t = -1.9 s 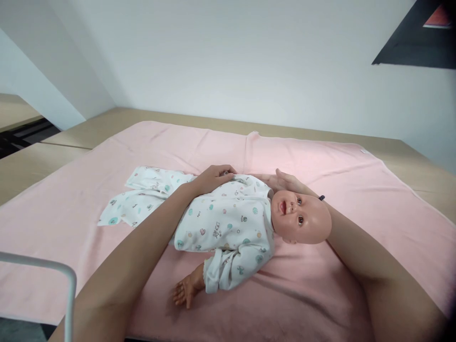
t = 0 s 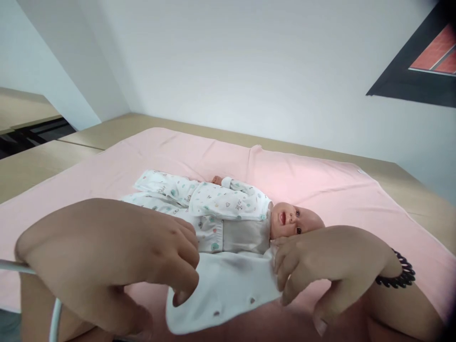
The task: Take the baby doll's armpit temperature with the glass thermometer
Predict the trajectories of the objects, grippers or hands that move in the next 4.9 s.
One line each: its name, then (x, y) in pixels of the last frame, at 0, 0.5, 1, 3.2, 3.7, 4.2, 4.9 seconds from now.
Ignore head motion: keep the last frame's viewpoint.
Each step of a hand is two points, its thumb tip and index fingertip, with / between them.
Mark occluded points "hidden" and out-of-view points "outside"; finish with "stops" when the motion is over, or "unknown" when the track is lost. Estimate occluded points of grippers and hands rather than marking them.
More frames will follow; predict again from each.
glass thermometer with blue end: hidden hidden hidden hidden hidden (261, 192) (259, 173)
left hand: (150, 321)/(177, 315) (195, 234)/(200, 230) (210, 209)/(209, 190) (213, 231)/(217, 219) unknown
right hand: (323, 340)/(289, 321) (269, 249)/(276, 245) (264, 224)/(258, 201) (264, 221)/(254, 200) (263, 218)/(256, 207) (270, 188)/(271, 194) (298, 180)/(295, 176)

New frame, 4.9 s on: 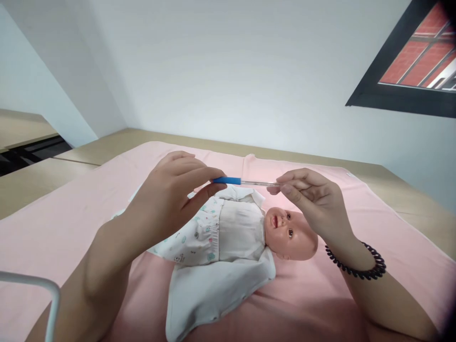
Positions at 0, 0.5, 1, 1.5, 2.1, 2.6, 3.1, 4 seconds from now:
glass thermometer with blue end: (247, 182) (248, 185) (246, 186) (238, 197) (273, 176) (271, 179) (269, 184) hidden
left hand: (220, 184)/(224, 182) (221, 191)/(218, 192) (220, 188)/(223, 187) (220, 195)/(224, 196) (219, 187)/(218, 191) (216, 176)/(212, 182) (212, 182)/(206, 181) (206, 168)/(209, 170)
right hand: (282, 187)/(279, 183) (288, 188)/(280, 185) (283, 194)/(283, 188) (275, 201)/(276, 190) (305, 172)/(307, 173) (295, 173)/(298, 172) (279, 184)/(283, 184) (282, 182)/(261, 179)

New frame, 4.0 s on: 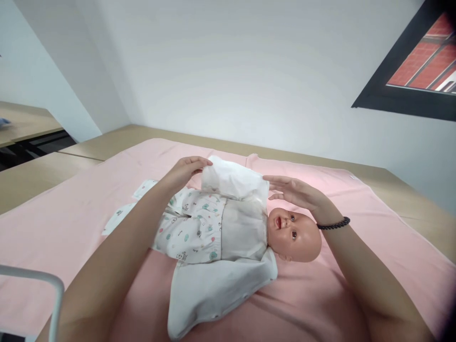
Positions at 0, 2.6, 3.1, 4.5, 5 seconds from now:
white patterned baby shirt: (227, 264) (230, 243) (232, 239) (227, 238) (229, 247)
left hand: (211, 166)/(213, 168) (206, 299)/(213, 296) (214, 280)/(217, 260) unknown
right hand: (287, 183)/(265, 179) (272, 331)/(267, 298) (271, 333)/(261, 297) (268, 217)/(262, 215) (270, 228)/(278, 229)

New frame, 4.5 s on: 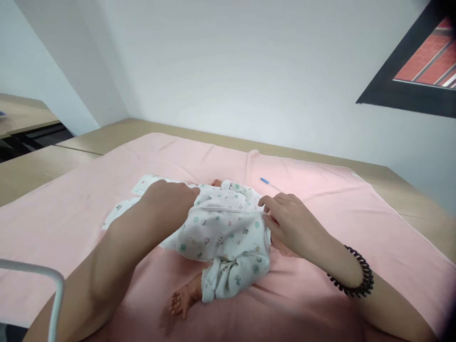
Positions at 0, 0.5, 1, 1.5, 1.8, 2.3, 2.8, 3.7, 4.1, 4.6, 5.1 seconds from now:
right hand: (269, 214)/(263, 211) (271, 224)/(280, 225) (270, 221)/(270, 223) (271, 221)/(276, 226) (268, 219)/(278, 226) (270, 218)/(279, 225) (268, 217)/(277, 225) (269, 217)/(274, 223) (268, 220)/(275, 224) stops

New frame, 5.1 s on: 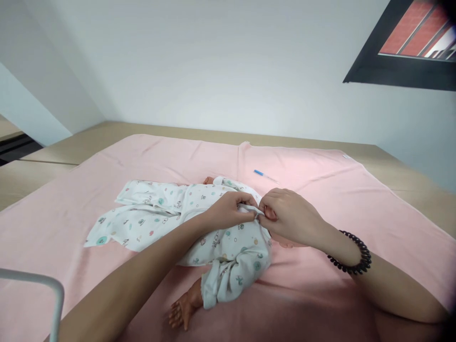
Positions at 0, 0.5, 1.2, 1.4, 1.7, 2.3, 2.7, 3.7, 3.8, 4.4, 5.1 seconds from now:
white patterned baby shirt: (227, 237) (226, 238) (224, 234) (222, 233) (220, 235) stops
left hand: (254, 214)/(258, 214) (253, 213)/(257, 214) (242, 211)/(252, 209) (232, 202)/(236, 207) (234, 207)/(234, 218) (230, 217)/(237, 222) (233, 216)/(239, 226) (229, 215)/(233, 218) (228, 214)/(230, 219) (230, 216)/(227, 217) (224, 207)/(205, 211)
right hand: (263, 214)/(275, 220) (266, 213)/(274, 220) (266, 211)/(276, 220) (262, 206)/(266, 212) (239, 247)/(232, 228) (236, 254)/(228, 232) (236, 254)/(230, 229) (235, 253)/(230, 226) (235, 254)/(230, 226) (235, 253)/(230, 226) (235, 253)/(227, 227)

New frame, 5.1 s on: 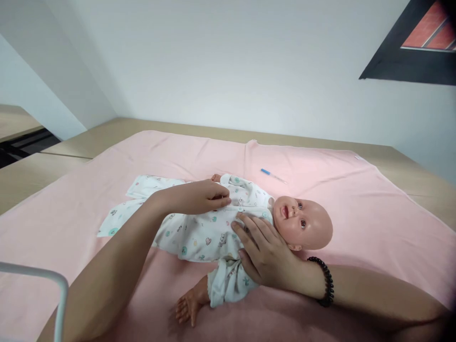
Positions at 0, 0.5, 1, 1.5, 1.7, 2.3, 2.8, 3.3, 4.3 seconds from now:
left hand: (232, 204)/(213, 207) (202, 212)/(213, 218) (212, 222)/(213, 221) (211, 221)/(215, 221) (213, 220)/(214, 222) (221, 214)/(210, 221) (217, 221)/(213, 222) (218, 220)/(214, 223) (213, 222)/(215, 220)
right hand: (241, 251)/(233, 224) (237, 270)/(220, 240) (236, 271)/(223, 239) (235, 270)/(220, 234) (233, 270)/(220, 233) (232, 265)/(221, 228) stops

